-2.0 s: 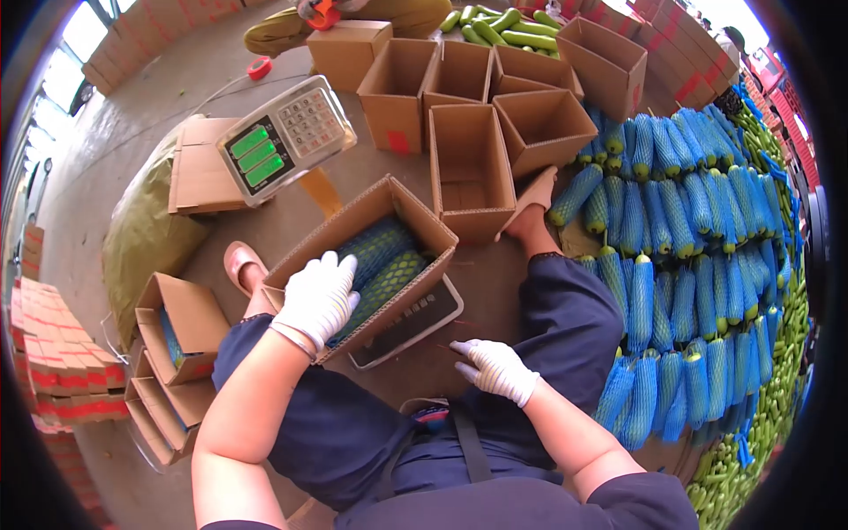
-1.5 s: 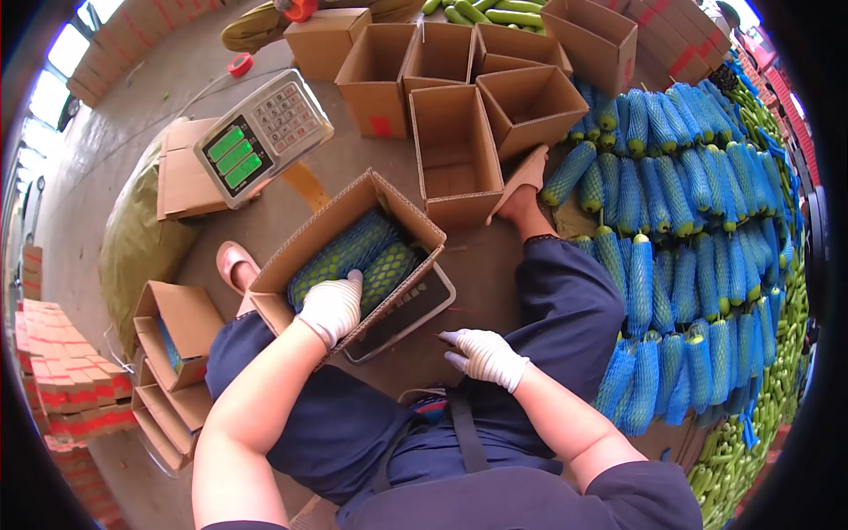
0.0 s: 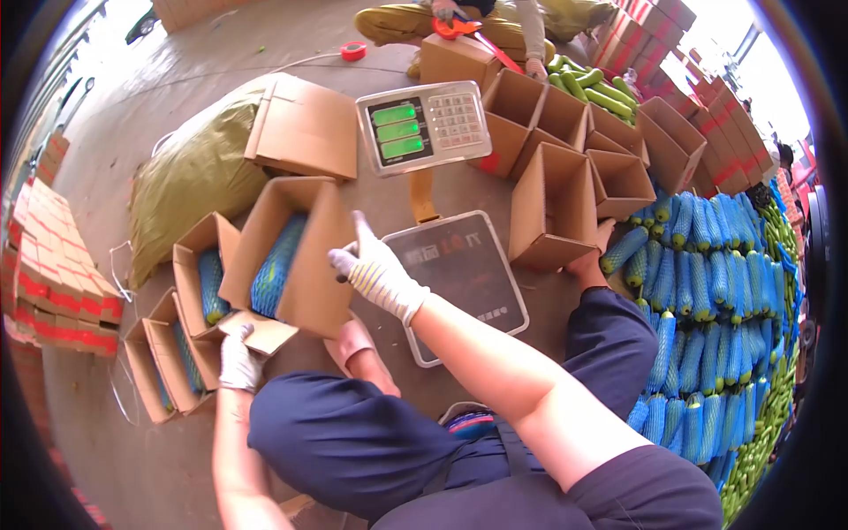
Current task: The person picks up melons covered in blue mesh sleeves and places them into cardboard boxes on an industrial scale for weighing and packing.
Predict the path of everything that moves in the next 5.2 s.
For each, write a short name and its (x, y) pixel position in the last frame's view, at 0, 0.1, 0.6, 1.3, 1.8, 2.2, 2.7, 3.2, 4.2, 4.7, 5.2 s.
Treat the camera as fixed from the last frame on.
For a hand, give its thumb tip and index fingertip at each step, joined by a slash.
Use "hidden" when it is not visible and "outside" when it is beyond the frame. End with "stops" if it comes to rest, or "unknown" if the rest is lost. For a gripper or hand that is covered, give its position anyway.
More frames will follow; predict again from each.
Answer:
open cardboard box of sleeved melons: (289, 258) (277, 273) (267, 237) (267, 207) stops
open cardboard box: (553, 205) (553, 205) (553, 205) (545, 228) (459, 303) (454, 293) (452, 293) (457, 300) (483, 276) (490, 251) (490, 251)
digital platform scale: (424, 127) (424, 127) (424, 127) (424, 127) (424, 127) (424, 127) (420, 125) (421, 125) (529, 121) stops
left hand: (249, 323)/(257, 320) (259, 338)/(264, 339) (237, 277)/(250, 271) (368, 270)/(359, 224) (479, 359)/(478, 313) (379, 179)/(355, 142) (325, 132)/(344, 140) (371, 128)/(365, 135) (516, 151)/(495, 125) (527, 277)/(536, 227) (558, 278)/(577, 242)
right hand: (337, 259)/(354, 226) (330, 290)/(341, 242) (556, 287)/(563, 262) (609, 287)/(609, 288) (547, 297)/(548, 268) (537, 307)/(542, 294) (538, 305)/(542, 289) (547, 309)/(551, 288) (568, 290)/(571, 276) (597, 276)/(605, 265) (668, 415)/(677, 413)

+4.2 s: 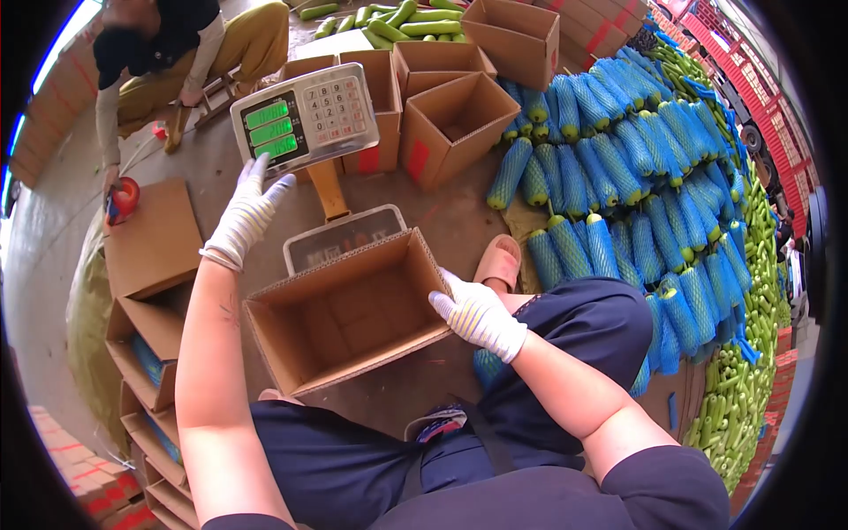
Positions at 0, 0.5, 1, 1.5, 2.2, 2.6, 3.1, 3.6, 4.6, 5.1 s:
open cardboard box: (347, 313) (357, 281) stops
melon in blue mesh sleeve: (689, 325) (689, 325) (689, 325) (689, 325) (691, 318) (683, 316) (722, 281) (505, 354) (220, 330) (238, 338)
melon in blue mesh sleeve: (700, 305) (700, 305) (700, 305) (700, 305) (700, 305) (700, 305) (700, 305) (697, 304) (443, 274) (356, 304)
left hand: (290, 179)/(267, 156) (360, 329)/(344, 264) (384, 329)/(388, 270) (662, 377)/(711, 303) (676, 324)/(682, 253) (673, 331)/(667, 264) (683, 277)/(659, 258) (510, 370)/(508, 315) (190, 288)/(230, 299) (220, 312)/(254, 315)
right hand: (433, 295)/(436, 270) (452, 277)/(466, 244) (641, 331)/(652, 320) (625, 344)/(642, 329) (668, 299)/(682, 285) (667, 318)/(684, 302) (716, 261)/(684, 252) (688, 326)/(709, 312) (486, 306)/(452, 250) (349, 319)/(364, 310)

